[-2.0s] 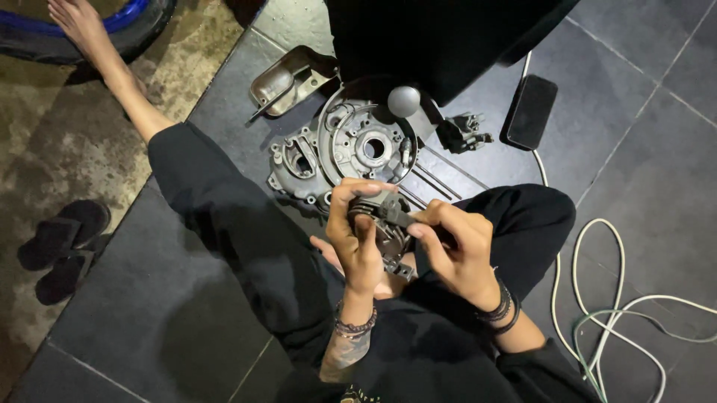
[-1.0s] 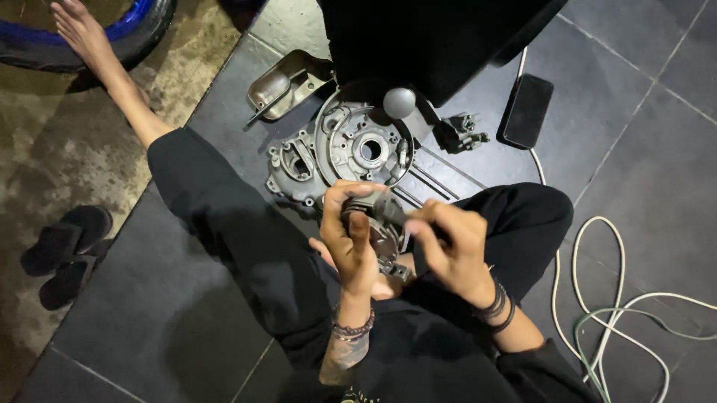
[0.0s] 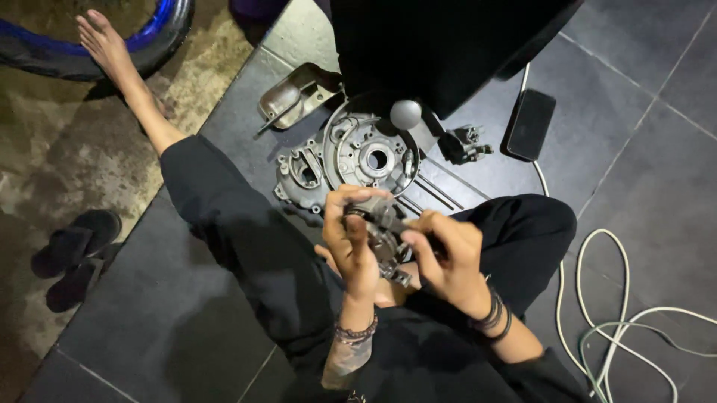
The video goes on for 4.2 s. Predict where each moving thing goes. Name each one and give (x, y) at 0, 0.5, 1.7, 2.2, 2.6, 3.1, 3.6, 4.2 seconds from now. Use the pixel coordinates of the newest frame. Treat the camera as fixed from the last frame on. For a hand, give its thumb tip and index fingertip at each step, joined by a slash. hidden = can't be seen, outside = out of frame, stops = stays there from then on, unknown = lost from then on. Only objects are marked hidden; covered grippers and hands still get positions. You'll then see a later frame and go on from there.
small gray metal cylinder head: (380, 236) (376, 238) (379, 241) (384, 237) (389, 243) (381, 244) (384, 247) (355, 233)
black-handled wire brush: (419, 235) (419, 237) (423, 240) (457, 247) (461, 251) (459, 251) (446, 254) (417, 273)
left hand: (352, 219)/(370, 196) (342, 230)/(364, 203) (341, 229)/(366, 206) (382, 221)/(382, 199) (404, 227)/(405, 211) (374, 232)/(383, 211) (387, 243)/(391, 211) (318, 207)/(336, 191)
right hand: (402, 231)/(411, 239) (401, 230)/(407, 239) (407, 235)/(413, 241) (410, 238)/(418, 247) (419, 247)/(422, 253) (418, 250)/(421, 256) (415, 254)/(414, 254) (406, 273)/(404, 269)

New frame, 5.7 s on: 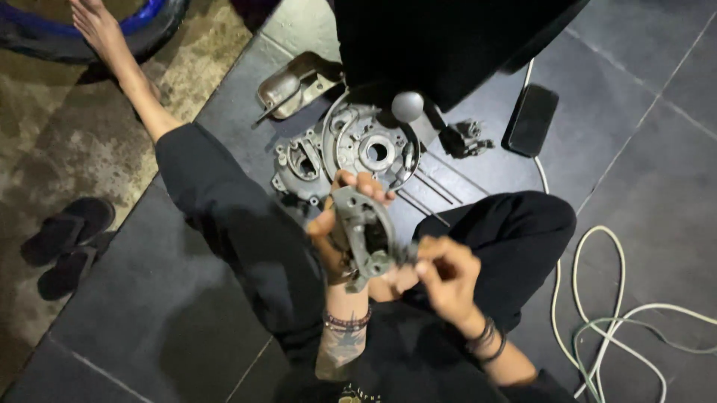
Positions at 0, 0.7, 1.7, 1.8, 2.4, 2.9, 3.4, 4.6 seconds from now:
small gray metal cylinder head: (363, 234) (356, 231) (355, 217) (362, 210) (356, 185) (363, 154) hidden (359, 157)
black-handled wire brush: (423, 259) (430, 261) (407, 259) (414, 253) (449, 204) (440, 207) (432, 208) (385, 162)
left hand: (324, 216)/(349, 184) (315, 212)/(331, 183) (309, 194)/(328, 176) (316, 194)/(328, 179) (343, 154)/(345, 151) (377, 168)/(365, 135) (379, 156)/(366, 136) (330, 96)/(318, 78)
right hand: (417, 260)/(418, 260) (412, 251)/(411, 257) (398, 257)/(399, 253) (400, 249)/(400, 243) (453, 207)/(448, 210) (441, 211)/(438, 207) (435, 212)/(431, 209) (389, 157)/(396, 145)

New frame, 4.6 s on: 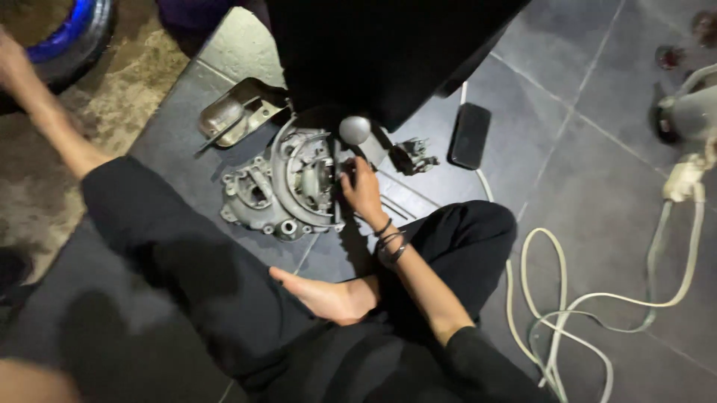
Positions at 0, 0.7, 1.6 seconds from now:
left hand: (270, 123)/(255, 106) (313, 182)/(329, 158) (287, 216)/(328, 182)
right hand: (342, 174)/(348, 161) (323, 243)/(301, 180) (322, 176)/(311, 165)

